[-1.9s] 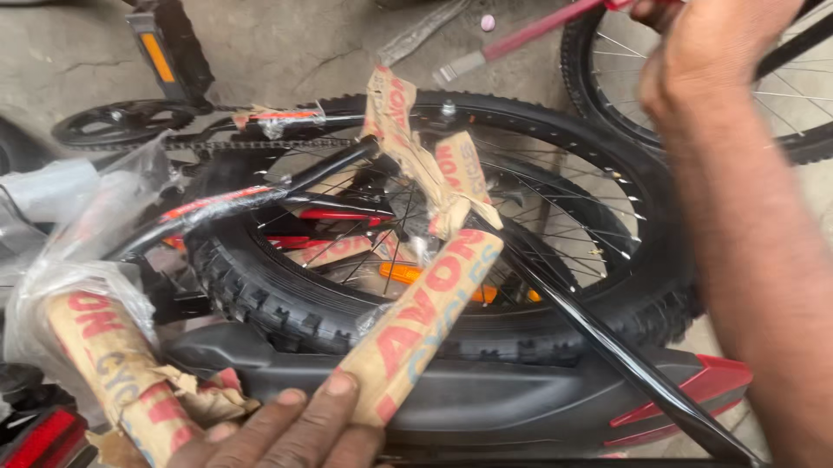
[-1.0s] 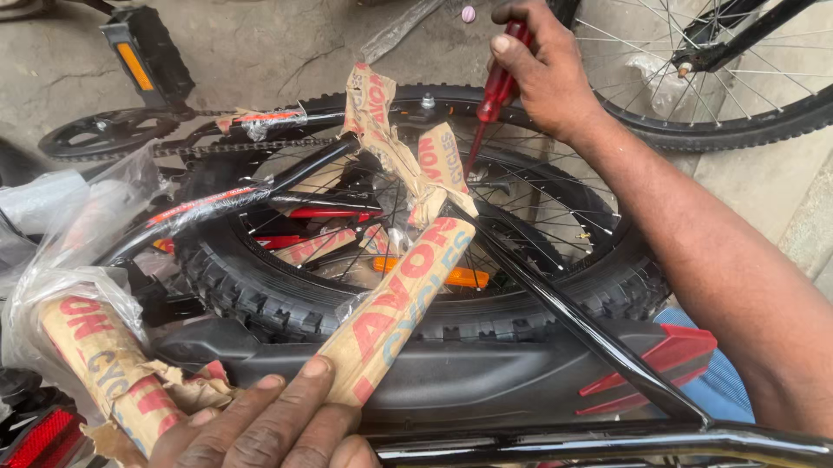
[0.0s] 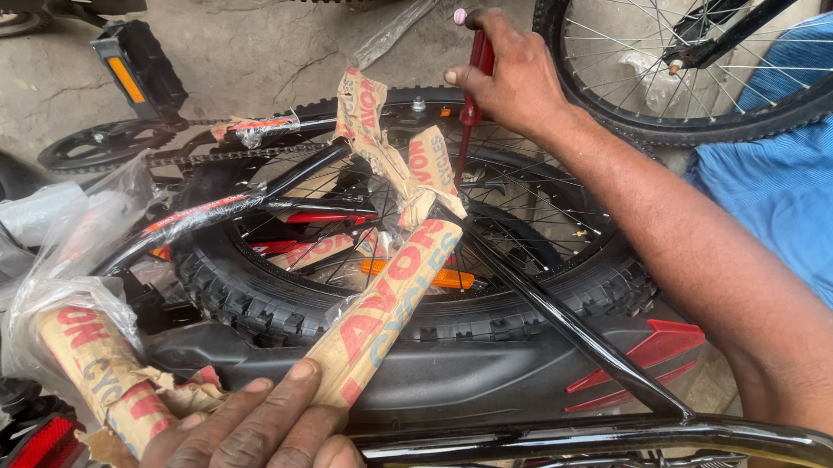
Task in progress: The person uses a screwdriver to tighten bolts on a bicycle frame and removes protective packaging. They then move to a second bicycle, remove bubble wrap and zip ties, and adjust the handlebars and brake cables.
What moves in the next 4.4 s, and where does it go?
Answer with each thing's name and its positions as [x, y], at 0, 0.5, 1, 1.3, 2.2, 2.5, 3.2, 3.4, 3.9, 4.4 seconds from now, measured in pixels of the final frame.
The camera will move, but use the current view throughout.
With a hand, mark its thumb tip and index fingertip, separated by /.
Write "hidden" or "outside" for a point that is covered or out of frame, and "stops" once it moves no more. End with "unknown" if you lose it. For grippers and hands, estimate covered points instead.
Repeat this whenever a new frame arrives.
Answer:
red-handled screwdriver: [471, 104] [439, 113] [435, 112] [423, 115] [430, 109] [434, 106] [462, 81] [577, 31] outside [433, 385]
left hand: [335, 422]/[317, 413] [327, 423]/[307, 415] [319, 418]/[303, 408] [320, 416]/[301, 405] [311, 422]/[297, 409] [302, 415]/[292, 403] [311, 425]/[302, 407] [310, 403]/[296, 395] [290, 245]/[265, 273] [322, 174]/[278, 168]
right hand: [456, 76]/[476, 22] [423, 102]/[423, 41] [417, 100]/[421, 28] [407, 103]/[399, 29] [417, 90]/[410, 25] [416, 97]/[435, 32] [444, 42]/outside outside outside [459, 449]/[519, 438]

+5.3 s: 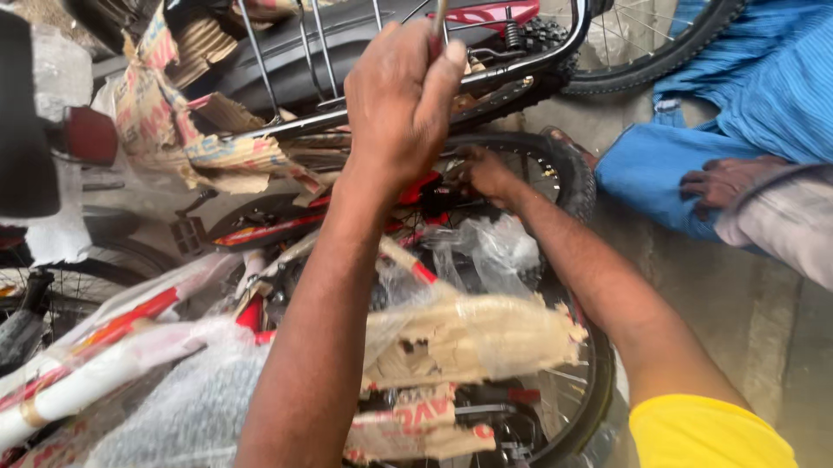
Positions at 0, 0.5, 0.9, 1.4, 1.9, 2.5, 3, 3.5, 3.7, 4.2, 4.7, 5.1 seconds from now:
red-handled screwdriver: [439, 32] [463, 73] [456, 85] [397, 216] [349, 322] [368, 314] [381, 303] [387, 306] [383, 301] [377, 408] outside outside
red bicycle with white foam wrapping: [254, 331] [254, 331] [254, 331] [254, 331] [254, 331] [254, 331] [254, 331] [254, 331] [228, 327] [204, 335] [206, 337] [193, 340]
left hand: [457, 49]/[432, 70] [467, 92]/[438, 93] [465, 98]/[434, 92] [446, 76]/[424, 81] [297, 261]/[337, 273] [323, 254]/[351, 264] [372, 242]/[371, 251] [372, 240]/[373, 247] [361, 228]/[373, 244] [337, 330]/[364, 343] outside [252, 443]/[284, 435]
right hand: [458, 170]/[447, 153] [444, 169]/[435, 157] [420, 154]/[423, 132] [448, 203]/[446, 188] [457, 272]/[461, 271] [458, 263]/[466, 262] [453, 255]/[453, 240] [535, 249]/[544, 248] [478, 292]/[495, 269] [467, 263]/[481, 236] [502, 282]/[501, 250] [504, 280]/[508, 251]

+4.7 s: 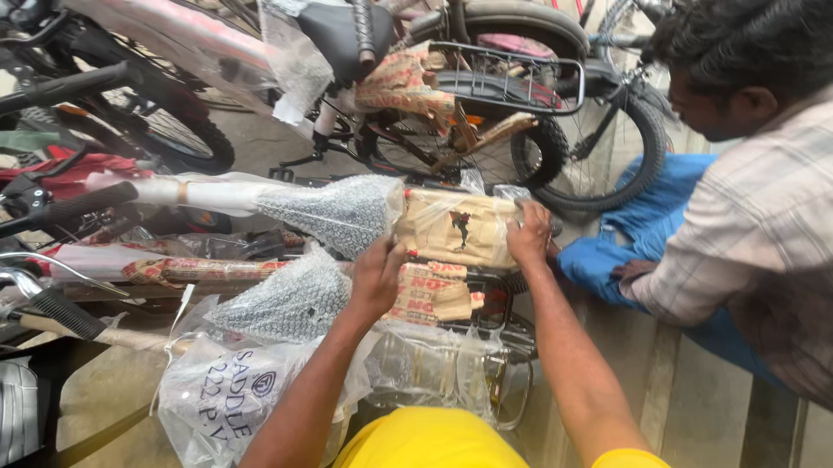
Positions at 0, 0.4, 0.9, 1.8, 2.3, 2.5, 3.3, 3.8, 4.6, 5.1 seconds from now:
red-handled screwdriver: [393, 260] [373, 259] [332, 284] [439, 209] [435, 201] [434, 206] [443, 207] [436, 204] [328, 161] [241, 324]
red bicycle with white foam wrapping: [312, 211] [306, 207] [312, 208] [322, 224] [322, 224] [322, 224] [322, 224] [322, 224] [310, 200] [315, 179]
left hand: [399, 246]/[400, 247] [378, 225]/[383, 239] [314, 259]/[334, 266] [475, 184]/[468, 187] [467, 193]/[460, 202] [463, 192]/[459, 204] [473, 194]/[470, 204] [475, 193]/[473, 200] [396, 171]/[407, 156] [323, 276]/[323, 259]
right hand: [510, 216]/[516, 196] [511, 216]/[519, 198] [508, 215]/[519, 196] [499, 175]/[496, 179] [478, 187]/[473, 177] [472, 194]/[470, 187] [477, 174]/[473, 184] [476, 170]/[473, 179] [473, 199]/[479, 191] [486, 156]/[492, 156]

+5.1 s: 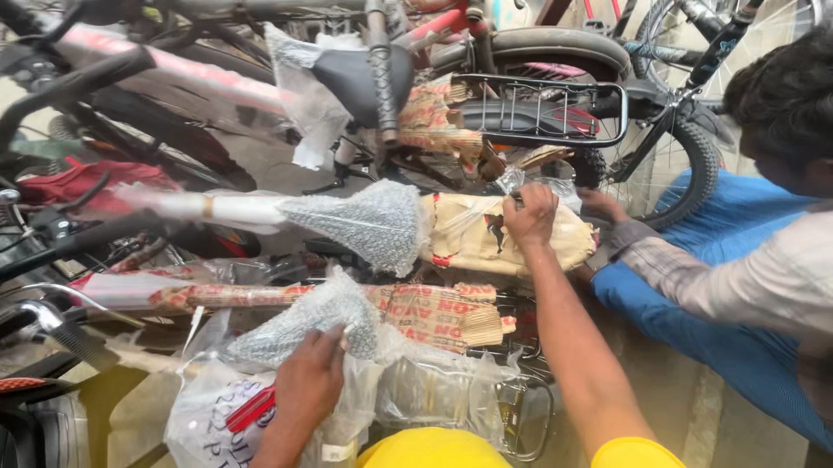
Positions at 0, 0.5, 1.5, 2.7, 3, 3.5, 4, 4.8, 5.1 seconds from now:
red-handled screwdriver: [260, 406] [339, 274] [344, 275] [338, 253] [348, 230] [281, 371] [269, 413] [295, 411] [312, 352]
red bicycle with white foam wrapping: [332, 221] [336, 247] [331, 270] [334, 223] [342, 213] [348, 223] stops
roadster bicycle with chrome handlebar: [182, 372] [182, 372] [182, 372] [182, 372] [182, 372] [182, 372] [182, 372] [187, 393] [163, 391]
left hand: [341, 346]/[342, 326] [394, 233]/[391, 226] [385, 254]/[374, 242] [393, 207]/[387, 203] [404, 184]/[398, 184] [301, 344]/[302, 331] [229, 404]/[233, 378] [280, 422]/[267, 402] [261, 392]/[251, 385]
right hand: [510, 197]/[517, 197] [506, 230]/[511, 227] [514, 208]/[508, 208] [566, 205]/[569, 202] [471, 300]/[473, 292] [396, 367]/[393, 337] [278, 403]/[266, 391] [288, 404]/[280, 392] [304, 358]/[304, 345]

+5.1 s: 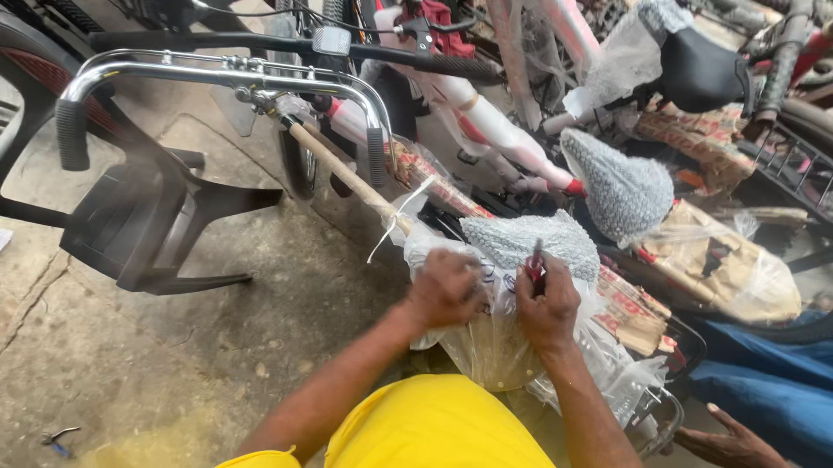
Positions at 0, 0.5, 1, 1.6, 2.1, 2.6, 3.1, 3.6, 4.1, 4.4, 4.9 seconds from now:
red-handled screwdriver: [536, 266] [535, 284] [536, 291] [554, 300] [549, 239] [549, 298] [462, 94] [480, 67] [668, 270] [633, 298] [609, 293]
red bicycle with white foam wrapping: [570, 185] [571, 182] [585, 172] [593, 145] stops
bicycle with printed paper wrapping and flat black handlebar: [449, 195] [449, 195] [449, 195] [449, 195] [449, 195] [469, 216] [456, 223] [473, 213] [471, 242] [463, 250] [466, 237]
left hand: [464, 275]/[461, 264] [270, 2]/[247, 20] outside [122, 85]/[78, 67] [135, 174]/[114, 155] [117, 106]/[85, 84] [183, 119]/[165, 135] [197, 66]/[175, 90] [158, 88]/[151, 101] [134, 108]/[135, 119] [146, 86]/[161, 98]
right hand: [521, 268]/[535, 257] [526, 282]/[544, 270] [532, 297]/[551, 282] [542, 294]/[559, 284] [542, 243]/[547, 227] [527, 272]/[539, 253] [450, 71]/[457, 66] [475, 48]/[487, 30] [649, 252]/[643, 259] [614, 300]/[624, 313] [600, 273]/[610, 299]

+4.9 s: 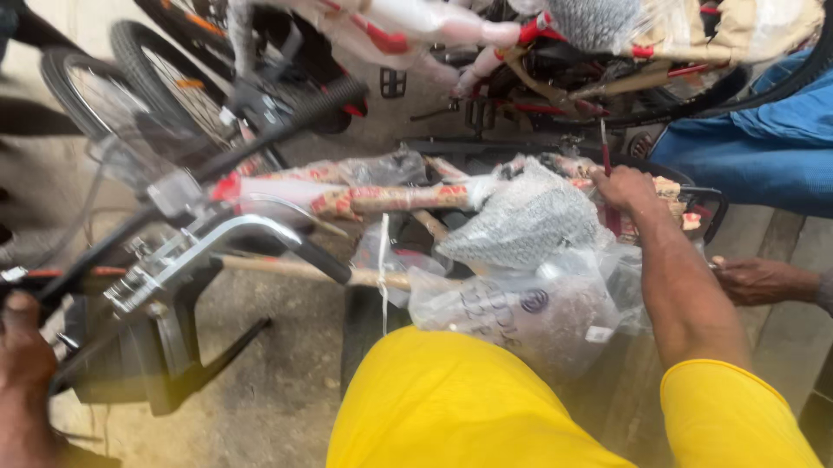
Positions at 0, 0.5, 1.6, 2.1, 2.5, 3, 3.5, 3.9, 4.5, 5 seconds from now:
red-handled screwdriver: [608, 182] [666, 130] hidden [627, 371] [624, 247] [620, 269] [666, 214] [432, 264] [394, 292] hidden
bicycle with printed paper wrapping and flat black handlebar: [442, 196] [452, 152] [445, 171] [444, 183] [438, 184] [429, 190] [428, 151] [399, 154] stops
roadster bicycle with chrome handlebar: [384, 278] [384, 278] [384, 278] [384, 278] [384, 278] [384, 278] [384, 278] [384, 278] [337, 272] [400, 244]
left hand: [24, 298]/[52, 291] [44, 198]/[53, 207] [15, 219]/[37, 228] [26, 245]/[38, 250] [19, 237]/[43, 250] [21, 230]/[42, 244] [32, 127]/[39, 153] [7, 133]/[3, 161] [7, 315]/outside [64, 324]/[60, 351]
right hand: [590, 169]/[611, 185] [658, 125]/[658, 115] [576, 282]/[566, 276] [617, 329]/[620, 334] [632, 214]/[612, 208] [607, 228]/[597, 218] [634, 193]/[636, 182] [431, 240]/[424, 233] [392, 301]/[393, 287] [461, 276]/[447, 249]

